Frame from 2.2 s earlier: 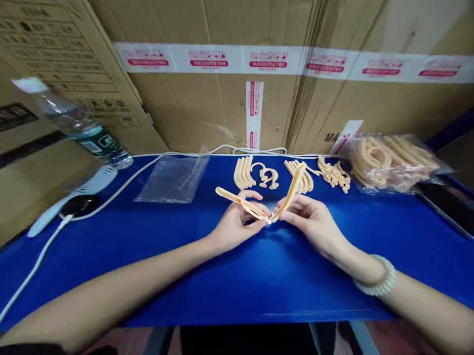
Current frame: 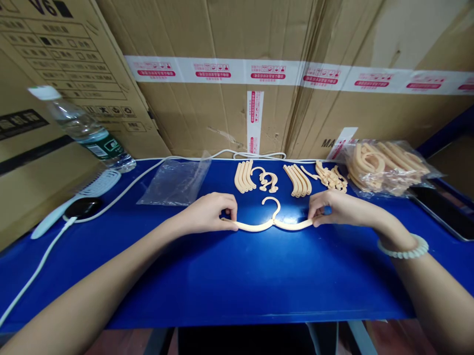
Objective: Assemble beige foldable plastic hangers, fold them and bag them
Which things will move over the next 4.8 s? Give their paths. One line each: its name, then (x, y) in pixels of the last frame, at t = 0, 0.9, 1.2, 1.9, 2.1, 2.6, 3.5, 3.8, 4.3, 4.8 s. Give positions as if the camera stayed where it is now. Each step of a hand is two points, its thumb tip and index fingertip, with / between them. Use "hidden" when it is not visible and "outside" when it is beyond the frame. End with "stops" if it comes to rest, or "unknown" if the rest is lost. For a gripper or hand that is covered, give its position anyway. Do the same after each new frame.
beige foldable hanger: (273, 221) (274, 202) (275, 202) (278, 203) (278, 202) (279, 202) (278, 201) (277, 201) (278, 197) (277, 194)
left hand: (238, 226)/(232, 224) (236, 205)/(241, 199) (233, 204)/(239, 204) (236, 204)/(240, 208) (236, 205)/(239, 208) (235, 206)/(238, 209) (236, 198)/(238, 196) (240, 206)/(241, 207) (242, 201)/(241, 203) (226, 188)/(239, 184)
right hand: (310, 224)/(311, 225) (319, 207)/(319, 208) (319, 206)/(321, 208) (322, 206)/(326, 208) (322, 206)/(326, 207) (321, 204)/(326, 206) (324, 210)/(327, 202) (319, 210)/(323, 206) (317, 204)/(325, 202) (323, 206)/(324, 199)

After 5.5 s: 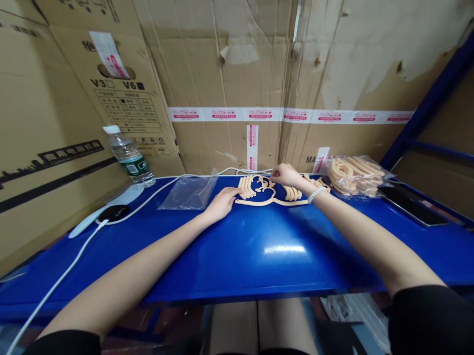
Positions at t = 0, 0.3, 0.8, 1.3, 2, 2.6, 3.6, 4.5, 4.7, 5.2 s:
beige hanger hook: (258, 178) (258, 178) (259, 167) (275, 158) (275, 190) (276, 187) (273, 192) (268, 195) stops
beige hanger arm: (240, 185) (240, 185) (238, 184) (233, 184) (258, 196) (248, 196) (245, 206) (250, 196) (247, 195) (246, 193)
left hand: (233, 197)/(244, 194) (233, 197)/(244, 193) (234, 196)/(244, 196) (235, 194)/(240, 195) (259, 202)/(256, 190) (261, 205)/(256, 203) (263, 215)/(257, 216) (267, 217)/(257, 209) (265, 214)/(256, 207) (264, 213)/(256, 206)
right hand: (271, 179)/(272, 180) (260, 184)/(264, 179) (262, 176)/(270, 173) (267, 165)/(274, 171) (265, 203)/(266, 204) (271, 201)/(273, 205) (267, 209)/(271, 210) (277, 193)/(273, 197) (287, 195)/(284, 197) (287, 182)/(286, 182)

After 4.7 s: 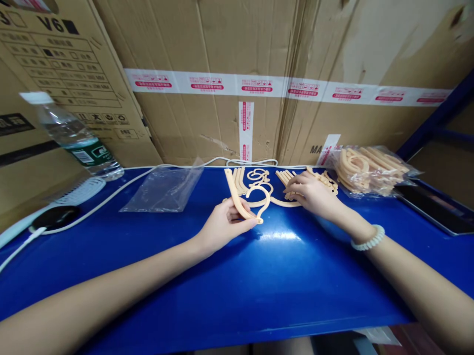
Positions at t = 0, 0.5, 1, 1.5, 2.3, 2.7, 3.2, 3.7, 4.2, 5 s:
beige hanger hook: (263, 194) (263, 195) (257, 198) (251, 207) (259, 204) (258, 196) (266, 178) (275, 193) stops
beige hanger arm: (236, 199) (235, 196) (233, 196) (238, 202) (238, 202) (238, 197) (232, 192) (249, 212) stops
beige hanger arm: (282, 179) (290, 182) (282, 177) (285, 196) (285, 198) (288, 194) (288, 202) (292, 211) stops
left hand: (260, 222)/(249, 211) (259, 221)/(249, 208) (259, 220)/(248, 208) (264, 229)/(252, 214) (263, 228)/(253, 217) (263, 224)/(252, 215) (236, 193)/(230, 189) (237, 209)/(232, 208) (238, 208)/(240, 203) (239, 208)/(240, 206)
right hand: (289, 193)/(284, 195) (291, 178)/(289, 178) (293, 190)/(296, 173) (269, 222)/(271, 213) (265, 228)/(272, 222) (268, 220)/(274, 210) (296, 206)/(298, 203) (307, 211)/(307, 210) (308, 212)/(304, 199) (309, 209)/(310, 206)

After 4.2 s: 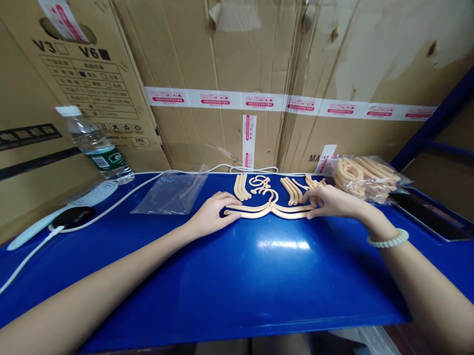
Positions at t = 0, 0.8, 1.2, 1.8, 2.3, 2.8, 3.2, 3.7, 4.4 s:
left hand: (240, 213)/(242, 208) (241, 212)/(241, 210) (240, 211)/(241, 209) (237, 208)/(238, 204) (233, 201)/(234, 199) (232, 202)/(235, 200) (232, 202)/(235, 200) (226, 198)/(235, 198) (237, 209)/(240, 206)
right hand: (306, 217)/(302, 205) (306, 214)/(307, 212) (307, 214)/(306, 210) (309, 216)/(307, 209) (316, 218)/(311, 207) (317, 218)/(311, 206) (317, 218)/(312, 206) (317, 217)/(312, 206) (309, 214)/(308, 206)

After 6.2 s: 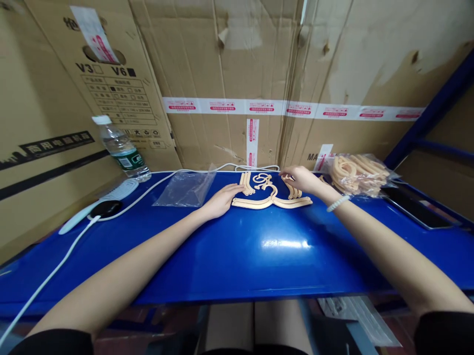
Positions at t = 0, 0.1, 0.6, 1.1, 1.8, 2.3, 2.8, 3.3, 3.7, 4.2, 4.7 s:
beige hanger hook: (260, 177) (260, 177) (261, 175) (274, 153) (276, 180) (269, 188) (270, 189) (271, 190) (269, 190) (268, 193) (268, 189)
beige hanger arm: (241, 181) (241, 181) (232, 183) (228, 175) (247, 190) (244, 196) (246, 195) (244, 194) (246, 188) stops
left hand: (233, 195)/(247, 190) (233, 194)/(247, 190) (235, 194)/(244, 192) (233, 186)/(240, 188) (260, 206)/(254, 204) (258, 213)/(252, 216) (260, 214)/(252, 216) (262, 214)/(253, 214) (261, 210)/(253, 201) (267, 217)/(260, 210) (268, 213)/(261, 209)
right hand: (285, 180)/(279, 177) (279, 177)/(273, 174) (272, 177)/(268, 177) (274, 168)/(278, 172) (272, 198)/(271, 198) (268, 206)/(267, 208) (268, 206)/(269, 209) (265, 206)/(269, 209) (264, 208)/(267, 211) (265, 209)/(265, 213) (289, 196)/(285, 198)

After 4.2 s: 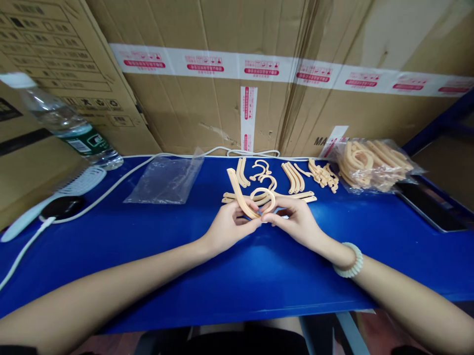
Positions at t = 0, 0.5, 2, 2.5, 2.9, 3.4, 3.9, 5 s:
beige hanger arm: (236, 201) (236, 201) (236, 201) (236, 201) (236, 201) (236, 201) (236, 201) (255, 203)
beige hanger hook: (267, 198) (267, 192) (256, 200) (260, 208) (265, 195) (267, 168) (278, 189) (279, 189)
beige hanger arm: (240, 197) (238, 196) (238, 198) (242, 203) (239, 197) (233, 186) (249, 210) (252, 207)
beige hanger arm: (290, 177) (290, 177) (285, 193) (282, 198) (285, 192) (292, 191) (294, 208) (292, 208)
left hand: (264, 222)/(256, 211) (266, 219)/(257, 212) (263, 226)/(257, 217) (263, 230)/(254, 222) (265, 222)/(257, 216) (232, 186)/(227, 179) (241, 209)/(233, 207) (239, 206)/(244, 204)
right hand: (261, 215)/(262, 217) (292, 190)/(286, 192) (271, 218)/(268, 205) (268, 225)/(269, 215) (266, 219)/(269, 211) (299, 194)/(300, 190) (311, 206)/(312, 205) (304, 209)/(304, 199)

